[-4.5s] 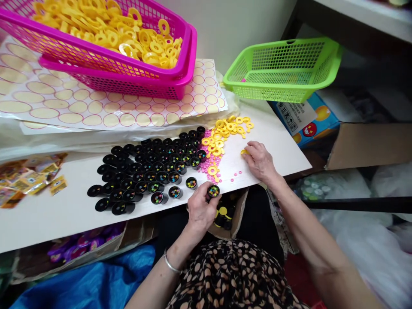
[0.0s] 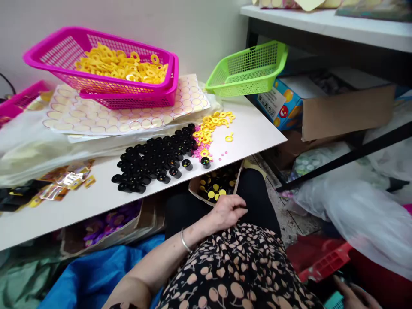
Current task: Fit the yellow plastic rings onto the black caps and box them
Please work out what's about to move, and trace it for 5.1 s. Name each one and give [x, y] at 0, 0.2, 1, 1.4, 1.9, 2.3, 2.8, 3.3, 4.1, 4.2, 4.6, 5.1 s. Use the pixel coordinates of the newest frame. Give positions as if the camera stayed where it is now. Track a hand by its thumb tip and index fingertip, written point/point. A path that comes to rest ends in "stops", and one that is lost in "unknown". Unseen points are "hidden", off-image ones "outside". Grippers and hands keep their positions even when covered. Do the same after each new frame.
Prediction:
black plastic cap: [205, 161] [205, 161] [205, 161] [205, 161] [205, 161] [205, 161] [205, 161] [205, 161] [208, 163] [212, 166] [216, 173] [217, 176]
black plastic cap: hidden hidden [209, 182] [208, 183] [210, 184] [212, 184] [212, 184] [212, 183] [196, 175] [200, 174] [210, 174] [211, 175]
left hand: [249, 211]/[248, 211] [265, 217]/[266, 211] [206, 179]/[210, 177] [206, 180]/[210, 176] [209, 181]/[212, 177] [210, 181]/[213, 178] [216, 185]/[217, 179] [217, 185]/[221, 179] [202, 179]/[199, 169] [204, 179]/[204, 169] [214, 177]/[214, 174] [217, 180]/[216, 177]

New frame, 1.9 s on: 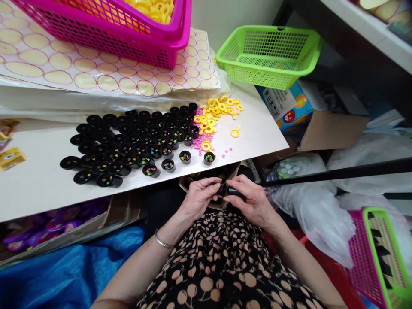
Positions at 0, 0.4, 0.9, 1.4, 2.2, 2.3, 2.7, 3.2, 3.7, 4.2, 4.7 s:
black plastic cap: [209, 158] [209, 158] [209, 158] [209, 158] [215, 161] [221, 165] [224, 174] [224, 177] [228, 178] [238, 180] [237, 177]
black plastic cap: [221, 189] [223, 189] [221, 188] [221, 187] [203, 175] [207, 175] [219, 175] [220, 177] [220, 179] [225, 182] [219, 179]
left hand: [221, 186]/[222, 181] [223, 186]/[223, 181] [228, 191]/[226, 183] [230, 191]/[229, 182] [210, 182]/[207, 169] [212, 182]/[213, 168] [223, 179]/[224, 177] [226, 183]/[226, 180] [229, 187]/[230, 178] [235, 189]/[234, 182] [232, 190]/[228, 177]
right hand: [229, 197]/[222, 185] [229, 198]/[225, 187] [229, 198]/[226, 185] [218, 211]/[227, 175] [214, 165]/[215, 155] [221, 169]/[219, 157] [232, 180]/[219, 167] [232, 182]/[221, 168] [235, 182]/[224, 168] [236, 187]/[235, 171] [234, 184]/[236, 172]

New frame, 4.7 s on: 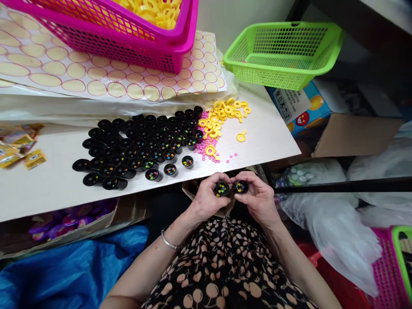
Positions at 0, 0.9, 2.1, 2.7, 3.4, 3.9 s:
black plastic cap: [240, 186] [232, 184] [196, 162] stops
black plastic cap: [221, 188] [218, 187] [163, 205] [140, 199] [135, 189] [138, 185]
left hand: [234, 200]/[231, 186] [229, 193]/[227, 180] [170, 205]/[162, 195] [146, 198]/[132, 190] [141, 190]/[122, 182] [142, 188]/[124, 180]
right hand: [237, 195]/[239, 181] [231, 187]/[230, 175] [192, 168]/[188, 156] [172, 182]/[165, 173] [164, 187]/[152, 175] [174, 186]/[166, 175]

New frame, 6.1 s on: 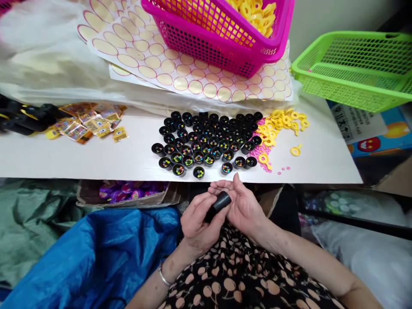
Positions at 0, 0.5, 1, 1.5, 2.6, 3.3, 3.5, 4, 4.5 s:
black plastic cap: [199, 173] [199, 173] [199, 173] [199, 173] [199, 173] [199, 173] [197, 174] [221, 186] [218, 179]
black plastic cap: [219, 205] [215, 207] [215, 208] [226, 207] [159, 188] [148, 155] stops
small colorful beads: hidden hidden [230, 196] hidden hidden [234, 196] [235, 199] [255, 186] hidden
left hand: [225, 207]/[219, 199] [222, 213]/[217, 203] [219, 216]/[213, 202] [231, 214]/[227, 199] [171, 187]/[157, 182] [184, 182]/[173, 177] [207, 182]/[196, 172] [226, 188]/[222, 180] [243, 195]/[245, 183]
right hand: [236, 172]/[221, 183] [232, 176]/[220, 188] [237, 178]/[226, 188] [232, 194]/[227, 191] [238, 196]/[234, 188] [251, 175]/[229, 181] [256, 176]/[231, 182] [279, 172]/[251, 171] [247, 203]/[234, 174]

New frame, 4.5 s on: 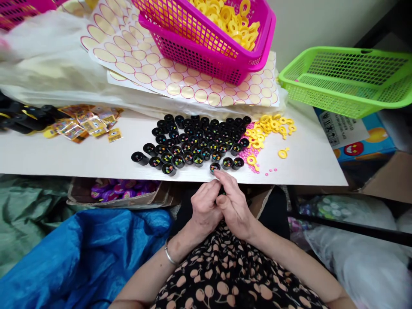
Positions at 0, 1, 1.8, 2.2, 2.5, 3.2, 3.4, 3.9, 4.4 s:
black plastic cap: [238, 163] [238, 163] [238, 163] [238, 163] [240, 159] [261, 178] stops
black plastic cap: [204, 178] [201, 165] [204, 165] stops
left hand: [226, 194]/[227, 182] [205, 170]/[194, 160] [287, 169]/[293, 166] [274, 172]/[282, 169] [251, 167]/[251, 154] [270, 179]/[271, 171] [271, 181]/[269, 171] [266, 180]/[270, 173] [266, 179]/[270, 175]
right hand: [224, 198]/[216, 173] [285, 160]/[279, 160] [293, 166]/[290, 171] [289, 163]/[284, 166] [288, 161]/[283, 164] [289, 162]/[285, 164] [287, 166]/[284, 168] [274, 174]/[270, 179] [273, 175]/[267, 180]

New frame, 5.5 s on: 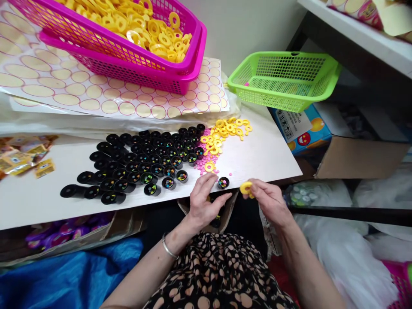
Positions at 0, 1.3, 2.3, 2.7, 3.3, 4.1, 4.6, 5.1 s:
black plastic cap: [223, 183] [223, 185] [235, 168] [232, 163] [234, 164] [237, 201] [233, 205] [241, 222]
yellow plastic ring: [246, 188] [224, 181] [235, 164] [232, 159] [235, 159] [241, 200] [239, 203] [249, 223]
left hand: [228, 196]/[221, 179] [220, 180]/[223, 180] [234, 157]/[234, 164] [231, 151]/[231, 157] [237, 154]/[237, 157] [245, 204]/[247, 198] [247, 215]/[246, 199] [253, 233]/[256, 218]
right hand: [248, 188]/[242, 196] [224, 185]/[223, 185] [236, 156]/[229, 159] [232, 149]/[230, 155] [235, 148]/[233, 155] [241, 210]/[234, 186] [241, 212]/[235, 190] [249, 232]/[237, 205]

